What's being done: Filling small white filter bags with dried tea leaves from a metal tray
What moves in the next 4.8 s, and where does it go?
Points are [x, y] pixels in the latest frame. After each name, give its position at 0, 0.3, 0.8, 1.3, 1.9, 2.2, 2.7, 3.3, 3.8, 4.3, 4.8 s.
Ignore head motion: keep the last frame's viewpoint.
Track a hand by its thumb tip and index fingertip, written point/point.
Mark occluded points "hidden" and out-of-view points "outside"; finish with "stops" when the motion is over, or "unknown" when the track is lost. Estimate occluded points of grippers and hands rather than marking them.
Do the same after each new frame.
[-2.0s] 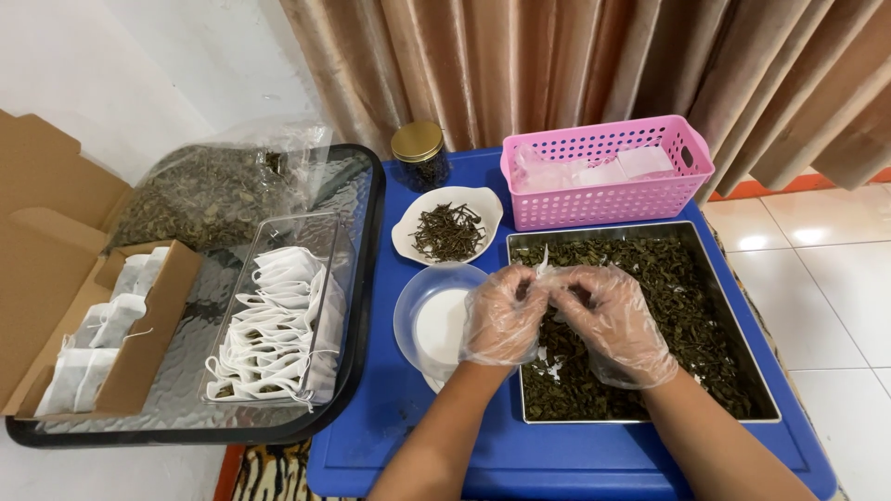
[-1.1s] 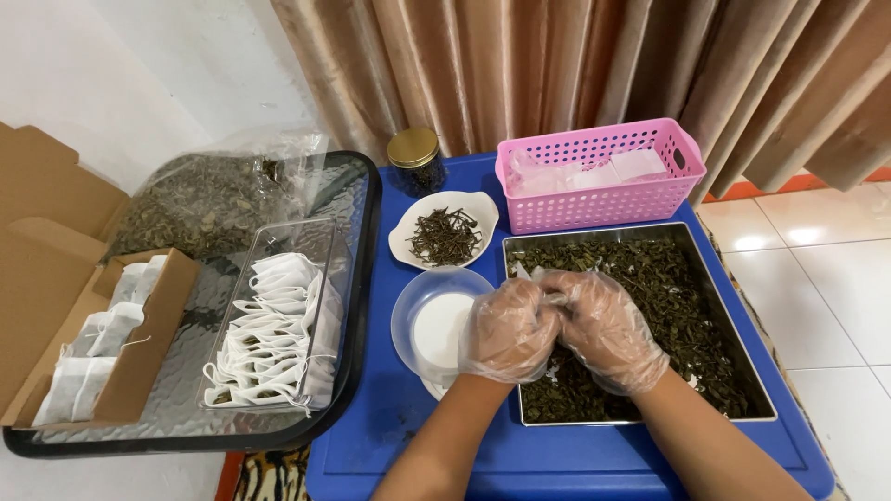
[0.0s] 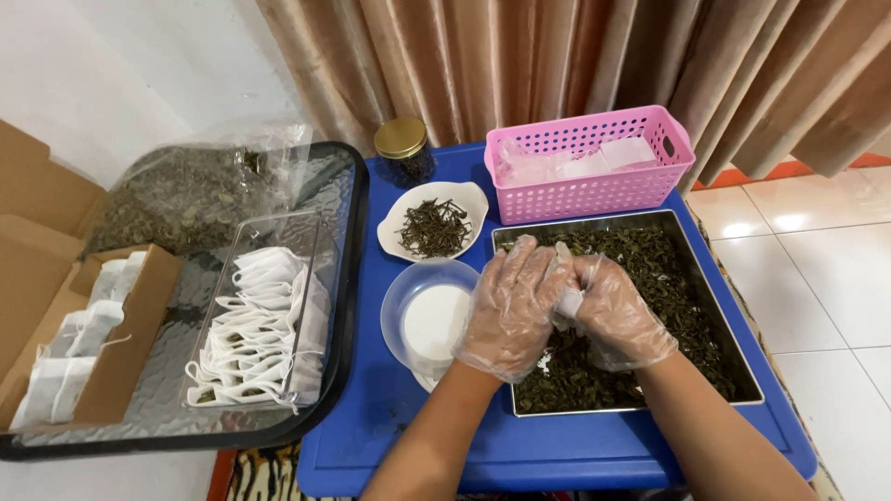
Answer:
small white filter bag: [568, 302] [561, 313] [554, 306] [553, 304] [525, 289] [523, 284] [525, 286] [529, 291] stops
pinch of dried tea leaves: hidden hidden hidden hidden hidden hidden [575, 268] [560, 282] [559, 285] [555, 284] [551, 287]
left hand: [554, 298]/[563, 271] [546, 308]/[555, 281] [545, 300]/[543, 280] [549, 300]/[537, 286] [540, 284]/[520, 280] [536, 279]/[514, 280] [533, 287]/[515, 283] [533, 294]/[519, 284] [540, 296]/[522, 288] [541, 301]/[523, 294] [542, 304]/[523, 297]
right hand: [535, 279]/[559, 301] [529, 306]/[549, 310] [547, 308]/[552, 303] [555, 300]/[549, 285] [543, 323]/[538, 306] [544, 315]/[540, 322] [579, 271]/[572, 260] [573, 277]/[565, 270] [567, 278]/[566, 273] [562, 285]/[560, 268] [561, 276]/[550, 271]

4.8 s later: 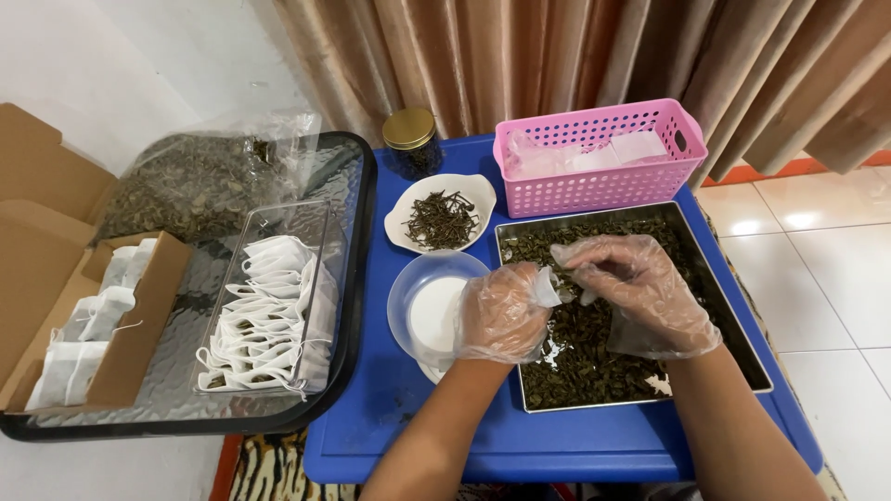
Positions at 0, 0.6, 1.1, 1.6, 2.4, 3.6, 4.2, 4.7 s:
left hand: [552, 298]/[532, 291] [561, 298]/[532, 295] [549, 300]/[530, 303] [555, 297]/[541, 291] [534, 273]/[527, 280] [558, 300]/[549, 299] [565, 290]/[548, 297] [563, 298]/[544, 291]
right hand: [574, 270]/[563, 265] [571, 279]/[553, 272] [560, 284]/[551, 282] [567, 282]/[548, 277] [541, 308]/[533, 313] [587, 275]/[581, 260] [577, 287]/[564, 275] [575, 282]/[572, 271]

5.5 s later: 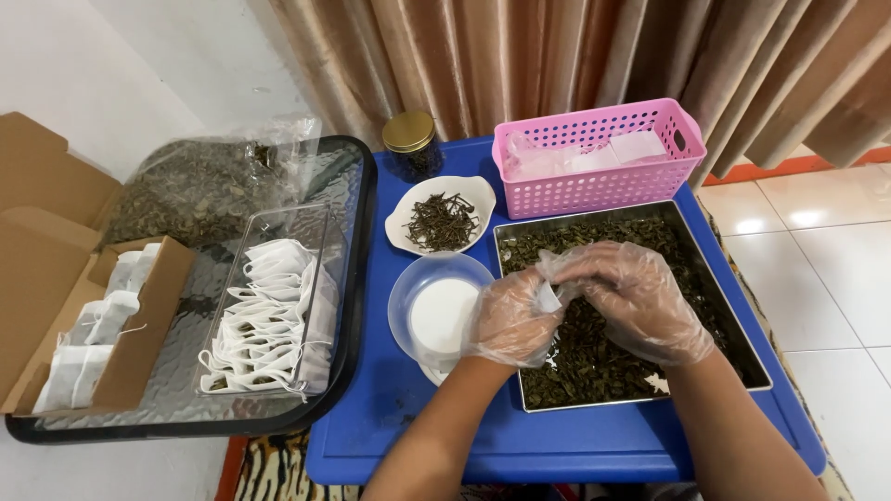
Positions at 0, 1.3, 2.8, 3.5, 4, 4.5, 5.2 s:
small white filter bag: [547, 296] [548, 294] [555, 263] [561, 269] [523, 254] [536, 257] [569, 282]
left hand: [568, 290]/[548, 287] [575, 308]/[567, 292] [554, 269]/[550, 262] [546, 270]/[548, 260] [504, 259]/[508, 248] [519, 261]/[522, 252] [552, 278]/[557, 273]
right hand: [570, 281]/[553, 277] [554, 297]/[551, 287] [566, 270]/[565, 269] [551, 284]/[550, 279] [544, 306]/[536, 307] [568, 274]/[557, 263] [588, 256]/[580, 252]

